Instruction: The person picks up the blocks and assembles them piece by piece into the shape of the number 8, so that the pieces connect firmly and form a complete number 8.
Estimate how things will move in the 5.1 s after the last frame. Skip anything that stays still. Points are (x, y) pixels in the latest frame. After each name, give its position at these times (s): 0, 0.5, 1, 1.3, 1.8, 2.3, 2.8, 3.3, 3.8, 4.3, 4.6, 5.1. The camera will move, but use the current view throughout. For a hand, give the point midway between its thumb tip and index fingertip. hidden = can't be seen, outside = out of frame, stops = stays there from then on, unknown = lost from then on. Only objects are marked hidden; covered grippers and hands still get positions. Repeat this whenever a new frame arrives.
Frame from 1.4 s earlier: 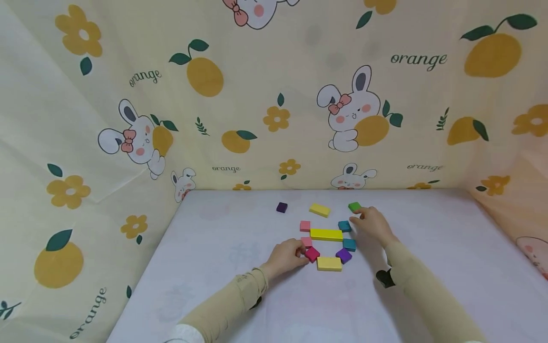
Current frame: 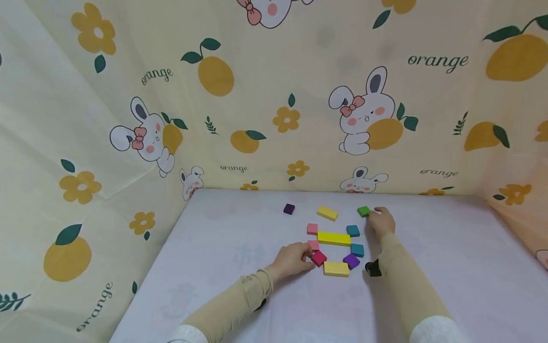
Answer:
green square block: (364, 212) (361, 212) (349, 218) stops
dark purple square block: (289, 209) (289, 209) (289, 209) (289, 209) (289, 209) (289, 209) (290, 209) (294, 211) (299, 215) (300, 215) (305, 217) (312, 218)
left hand: (318, 261) (318, 262) (318, 262) (318, 262) (306, 245) (293, 215) (291, 207) (299, 214) (301, 214) (301, 215) (307, 218) (312, 220)
right hand: (379, 211) (372, 214) (360, 216) stops

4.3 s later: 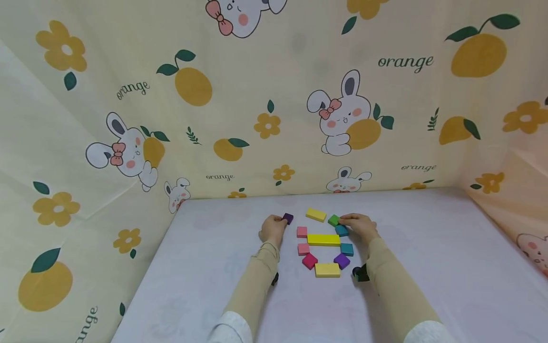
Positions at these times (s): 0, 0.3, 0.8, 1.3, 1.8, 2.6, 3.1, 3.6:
dark purple square block: (288, 218) (293, 220) (300, 221) (304, 221) stops
left hand: (289, 219) (295, 221) (300, 223) stops
right hand: (346, 220) (346, 220) (346, 220) (346, 220) (346, 220) (341, 215) (325, 213) (327, 213)

